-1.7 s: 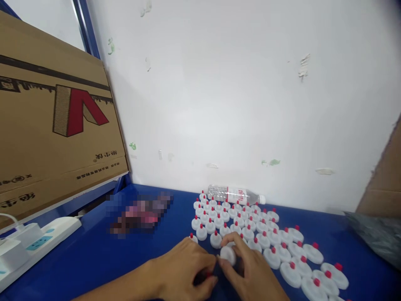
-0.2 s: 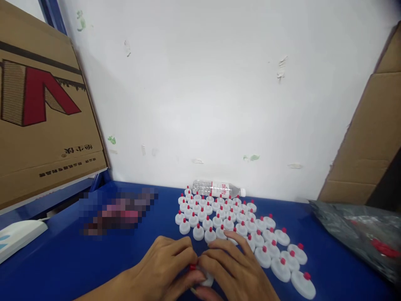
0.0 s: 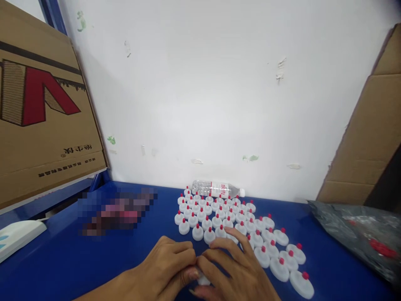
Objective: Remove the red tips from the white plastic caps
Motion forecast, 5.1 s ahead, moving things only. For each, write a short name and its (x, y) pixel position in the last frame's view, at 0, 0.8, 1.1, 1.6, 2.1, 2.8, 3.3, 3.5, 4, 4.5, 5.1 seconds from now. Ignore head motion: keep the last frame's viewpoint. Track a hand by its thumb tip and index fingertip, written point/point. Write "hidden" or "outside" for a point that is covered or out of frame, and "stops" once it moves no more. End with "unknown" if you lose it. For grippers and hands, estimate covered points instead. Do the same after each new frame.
white plastic cap: (204, 277) (217, 256) (219, 276) stops
white plastic cap: (221, 232) hidden hidden (222, 235) (216, 265) (207, 280) (233, 244) (224, 235) (219, 253) stops
small red tip: (191, 268) (186, 270) (181, 265) (161, 300) stops
small red tip: hidden hidden hidden (222, 227) (206, 258) hidden hidden hidden hidden hidden hidden
left hand: (196, 273)/(188, 282) (183, 280)/(182, 278) (175, 276)/(177, 273) (184, 259)/(179, 266) (192, 263)/(196, 262) (195, 271)/(186, 291) (191, 231)/(174, 257) (192, 254)/(182, 261) (183, 270)/(188, 273) (186, 250)/(188, 260) (187, 236)/(191, 248)
right hand: (195, 286)/(201, 268) (219, 254)/(212, 258) (215, 260)/(213, 264) (217, 249)/(214, 233) (215, 266)/(209, 274) (205, 279)/(206, 289) (231, 250)/(221, 252) (229, 243)/(218, 233) (224, 251)/(220, 257) (226, 241)/(229, 243) (232, 245)/(229, 244)

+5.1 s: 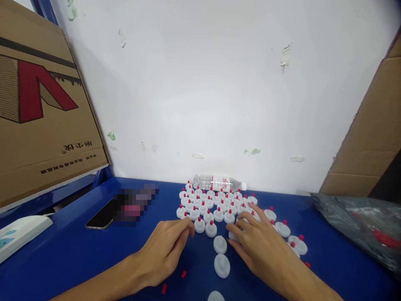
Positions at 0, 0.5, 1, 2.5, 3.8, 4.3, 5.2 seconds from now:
white plastic cap: (233, 235) (232, 225) (219, 255) (231, 236) stops
white plastic cap: hidden hidden hidden hidden (241, 216) (216, 262) (253, 224)
small red tip: hidden (224, 223) (208, 249) hidden hidden hidden hidden
left hand: (188, 229)/(192, 240) (182, 217)/(186, 227) (197, 255)/(197, 251) (187, 271)/(189, 273) (189, 245)/(205, 244) (205, 268)/(199, 271) (195, 249)/(192, 259)
right hand: (232, 236)/(230, 236) (233, 228)/(220, 214) (215, 257)/(212, 250) (232, 224)/(231, 225) (241, 220)/(235, 211) (207, 267)/(207, 254) (248, 216)/(237, 215)

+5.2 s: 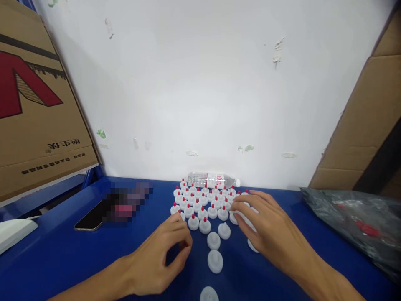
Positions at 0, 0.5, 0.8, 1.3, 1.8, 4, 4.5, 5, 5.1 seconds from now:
white plastic cap: (246, 220) (235, 228) stops
white plastic cap: (253, 245) (253, 245) (253, 245) (246, 249) (241, 239) (247, 243) stops
white plastic cap: hidden hidden hidden hidden hidden (250, 227) (250, 221) (215, 252) (209, 266)
left hand: (188, 247)/(186, 257) (186, 271)/(190, 272) (185, 273)/(192, 270) (187, 263)/(189, 269) (184, 239)/(184, 256) (188, 257)/(199, 257) (188, 256)/(199, 257) (194, 267)/(197, 259) (198, 272)/(197, 263)
right hand: (241, 212)/(231, 212) (234, 222)/(237, 229) (244, 217)/(247, 223) (243, 247)/(244, 243) (245, 234)/(232, 222) (249, 216)/(255, 225) (247, 218)/(245, 222) (220, 256)/(207, 254) (215, 266)/(204, 267)

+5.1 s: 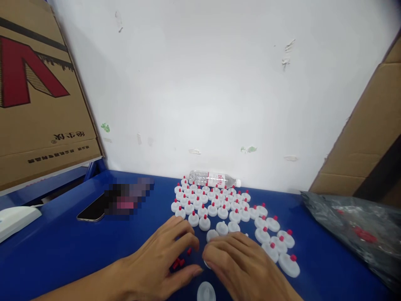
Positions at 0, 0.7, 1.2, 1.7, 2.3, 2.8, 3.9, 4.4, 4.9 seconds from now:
white plastic cap: (209, 260) (206, 255) (211, 261) (231, 244) (234, 242) (234, 247) hidden hidden (237, 249)
white plastic cap: (194, 220) (194, 220) (194, 220) (194, 220) (194, 220) (195, 218) (205, 253) (205, 258) (234, 227)
small red tip: hidden (196, 213) (196, 213) (196, 213) (196, 213) hidden (194, 249) hidden hidden
left hand: (197, 266)/(196, 257) (190, 246)/(195, 258) (194, 257)/(194, 270) (186, 218)/(171, 243) (192, 256)/(200, 259) (188, 242)/(209, 221) (198, 252)/(204, 246) (192, 247)/(193, 267) (187, 220)/(179, 245)
right hand: (216, 260)/(204, 261) (207, 255)/(193, 242) (208, 265)/(198, 271) (229, 247)/(218, 248) (229, 244)/(230, 250) (228, 244)/(227, 248) (203, 273)/(196, 265) (209, 264)/(197, 267) (242, 237)/(224, 234)

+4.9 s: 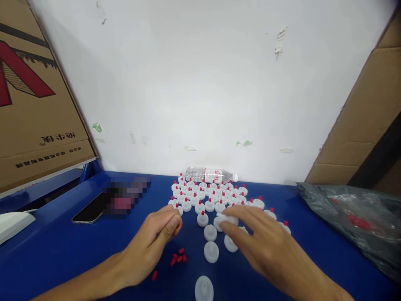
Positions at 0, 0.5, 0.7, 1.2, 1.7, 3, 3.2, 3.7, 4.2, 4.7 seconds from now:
white plastic cap: (228, 222) (225, 236) stops
white plastic cap: (202, 219) (202, 219) (202, 219) (202, 219) (200, 222) (211, 248) (216, 244) (211, 248) (230, 236) (231, 251)
small red tip: (203, 212) (203, 212) (203, 212) (203, 212) hidden (198, 245) (204, 238) (196, 238) (189, 239) hidden
left hand: (180, 218)/(174, 243) (186, 247)/(195, 252) (185, 251)/(196, 253) (182, 250)/(204, 237) (186, 243)/(205, 222) (182, 237)/(179, 255) (191, 249)/(195, 242) (179, 229)/(167, 258) (189, 243)/(193, 245) (188, 254)/(197, 252)
right hand: (235, 231)/(218, 229) (226, 236)/(225, 248) (228, 236)/(229, 252) (223, 236)/(224, 246) (227, 231)/(215, 228) (211, 248)/(205, 242) (212, 248)/(208, 239) (214, 245)/(206, 242) (227, 234)/(226, 237) (226, 246)/(231, 255)

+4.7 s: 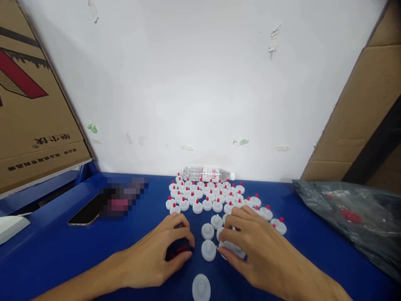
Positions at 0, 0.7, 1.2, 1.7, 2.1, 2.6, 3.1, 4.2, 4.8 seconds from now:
white plastic cap: (175, 211) (176, 214) (200, 253) (213, 234) (226, 218) (239, 232) (239, 232) hidden hidden
white plastic cap: (170, 203) (170, 203) (170, 203) (170, 203) (170, 203) hidden hidden (201, 257) (219, 217)
small red tip: (174, 205) (173, 211) (187, 249) hidden hidden hidden hidden hidden hidden
small red tip: hidden hidden (170, 198) (170, 198) (170, 198) hidden hidden (187, 250) hidden
left hand: (185, 253)/(194, 250) (177, 212)/(176, 213) (189, 252)/(189, 251) (175, 219)/(167, 243) (179, 242)/(182, 248) (178, 225)/(186, 224) (175, 216)/(185, 206) (186, 252)/(190, 257) (182, 231)/(182, 238)
right hand: (223, 244)/(228, 252) (220, 235)/(223, 244) (196, 260)/(194, 248) (214, 236)/(206, 232) (226, 218)/(215, 213) (241, 209)/(239, 212) (240, 208)/(238, 213) (190, 272)/(193, 253) (224, 225)/(212, 222)

